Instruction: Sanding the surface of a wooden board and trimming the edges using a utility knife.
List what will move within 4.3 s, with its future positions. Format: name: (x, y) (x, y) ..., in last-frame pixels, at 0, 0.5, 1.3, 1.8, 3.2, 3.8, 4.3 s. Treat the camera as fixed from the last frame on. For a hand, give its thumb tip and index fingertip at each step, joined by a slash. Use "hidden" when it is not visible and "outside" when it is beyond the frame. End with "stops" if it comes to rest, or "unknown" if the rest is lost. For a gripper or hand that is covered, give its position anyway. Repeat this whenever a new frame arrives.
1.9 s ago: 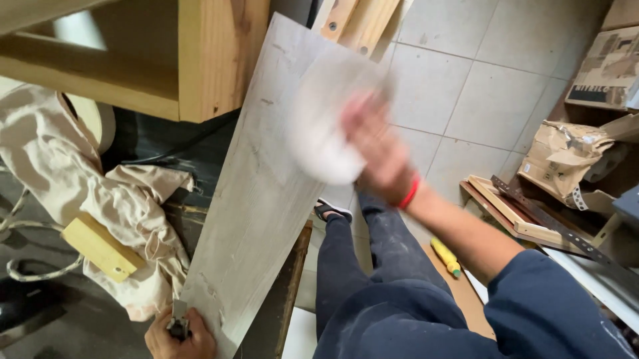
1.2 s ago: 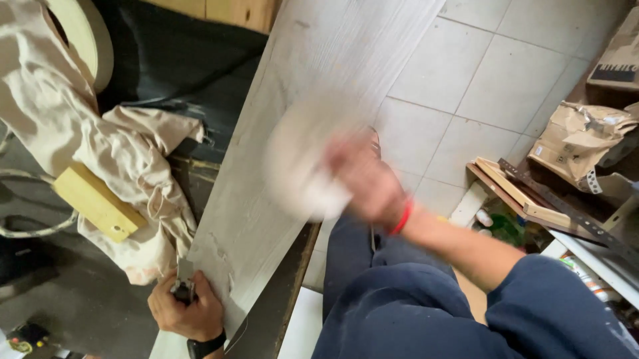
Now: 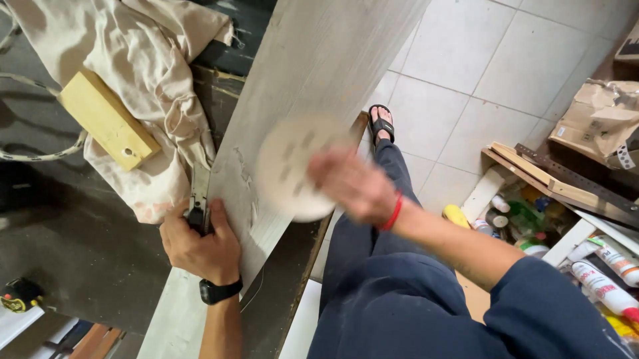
round white sanding disc with holes: (306, 167) (340, 162) (325, 141) (304, 157) outside (375, 51) (347, 112)
silver and black utility knife: (199, 204) (198, 203) (199, 206) (199, 205) (201, 210) (180, 258) (172, 264)
left hand: (215, 197)/(189, 201) (212, 197)/(189, 201) (212, 196)/(193, 201) (213, 194)/(194, 202) (213, 193)/(196, 196) (187, 254)/(174, 259) (177, 273)/(166, 259)
right hand: (334, 188)/(314, 182) (341, 182)/(341, 172) (336, 175)/(316, 157) (316, 188)/(301, 173) outside (386, 97)/(375, 75) (341, 154)/(330, 144)

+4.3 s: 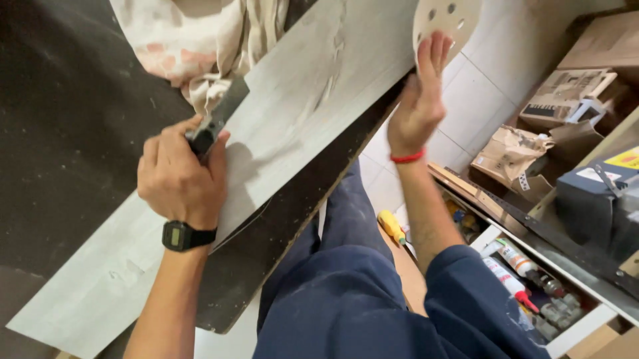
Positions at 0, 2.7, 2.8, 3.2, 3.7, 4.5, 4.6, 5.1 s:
round white sanding disc with holes: (446, 22) outside outside outside stops
silver and black utility knife: (212, 128) hidden (195, 146) (206, 135) (205, 138) (213, 137) stops
right hand: (417, 70)/(426, 45) outside outside outside outside (391, 87)/(436, 38) (366, 123)/(406, 68) (285, 217)/(299, 171)

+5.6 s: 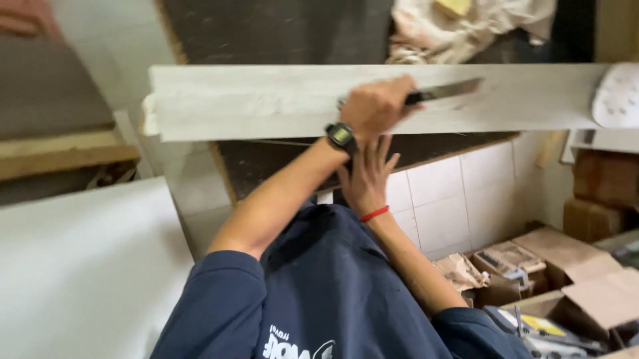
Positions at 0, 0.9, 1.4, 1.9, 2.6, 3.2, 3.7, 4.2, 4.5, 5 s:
silver and black utility knife: (417, 97) (179, 213) (170, 212) (199, 188) (344, 212) (363, 156) (352, 148) (348, 149) (343, 149) (343, 151)
left hand: (427, 106)/(409, 90) (191, 203)/(193, 207) (177, 210)/(180, 205) (203, 188)/(209, 182) (341, 230)/(344, 203) (208, 115)/(227, 94) (207, 112)/(224, 92) stops
right hand: (338, 169)/(359, 138) (248, 174)/(221, 144) (193, 166)/(162, 152) (254, 168)/(232, 146) (332, 222)/(349, 200) (354, 165)/(365, 155) (347, 151)/(353, 151) (344, 151)/(351, 150) (339, 152)/(348, 150) (339, 153)/(347, 152)

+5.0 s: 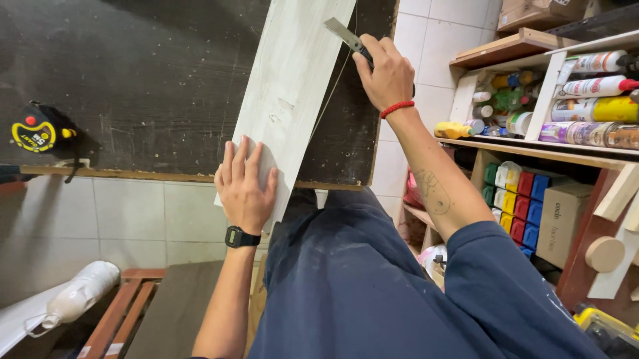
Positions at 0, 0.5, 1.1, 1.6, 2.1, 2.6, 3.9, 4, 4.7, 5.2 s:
silver and black utility knife: (359, 47) (358, 57) (357, 61) (358, 60) (358, 62) (378, 121) (295, 225) (296, 226) (299, 220) (304, 212)
left hand: (274, 166)/(259, 145) (274, 166)/(259, 144) (273, 165)/(259, 144) (274, 167)/(259, 145) (275, 167)/(259, 146) (264, 170)/(255, 147) (275, 230)/(251, 195) (275, 230)/(251, 195) (276, 222)/(250, 194) (279, 213)/(252, 190)
right hand: (359, 53)/(362, 43) (358, 63)/(360, 52) (356, 65)/(357, 55) (357, 65)/(359, 54) (357, 68)/(360, 56) (365, 108)/(374, 108) (296, 231)/(300, 221) (295, 231)/(300, 221) (296, 224)/(302, 215) (300, 217)/(306, 208)

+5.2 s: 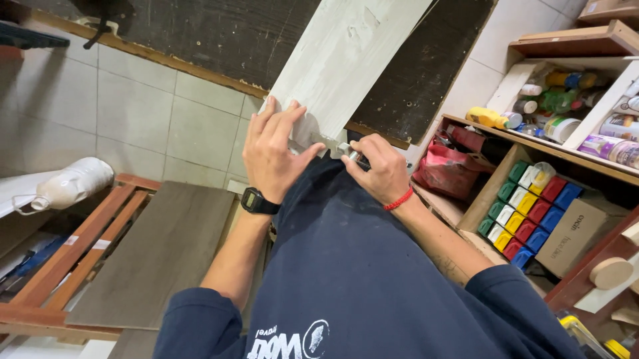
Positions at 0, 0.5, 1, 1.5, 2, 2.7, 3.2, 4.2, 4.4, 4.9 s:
silver and black utility knife: (349, 152) (354, 150) (356, 145) (368, 129) (384, 113) (414, 70) (442, 30) outside outside (242, 2)
left hand: (327, 144)/(305, 110) (331, 141)/(306, 109) (334, 135)/(306, 106) (345, 119)/(317, 91) (358, 100)/(331, 70) (395, 51)/(367, 20) (420, 11)/outside (480, 42)/outside (403, 21)/outside (253, 35)/(231, 7)
right hand: (344, 156)/(353, 148) (347, 152)/(356, 145) (350, 148)/(360, 141) (363, 133)/(373, 126) (376, 114)/(388, 108) (408, 74)/(419, 68) (434, 33)/(447, 29) outside outside outside

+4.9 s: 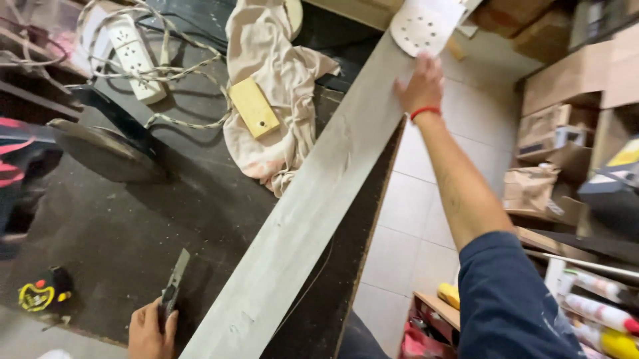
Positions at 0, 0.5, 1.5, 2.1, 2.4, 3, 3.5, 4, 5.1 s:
round white sanding disc with holes: (419, 28) (385, 100) (301, 279) outside outside (331, 225) (263, 313) outside outside
silver and black utility knife: (171, 291) (177, 291) (165, 303) stops
left hand: (174, 315)/(161, 297) (173, 310)/(159, 290) outside/(200, 326) outside/(198, 327) outside/(189, 334) outside/(198, 326) outside/(204, 327) outside/(214, 332) (230, 340)/(236, 306)
right hand: (397, 78)/(421, 53) (409, 97)/(411, 89) (292, 274)/(308, 253) outside outside (327, 213)/(345, 202) (260, 304)/(277, 286) outside outside

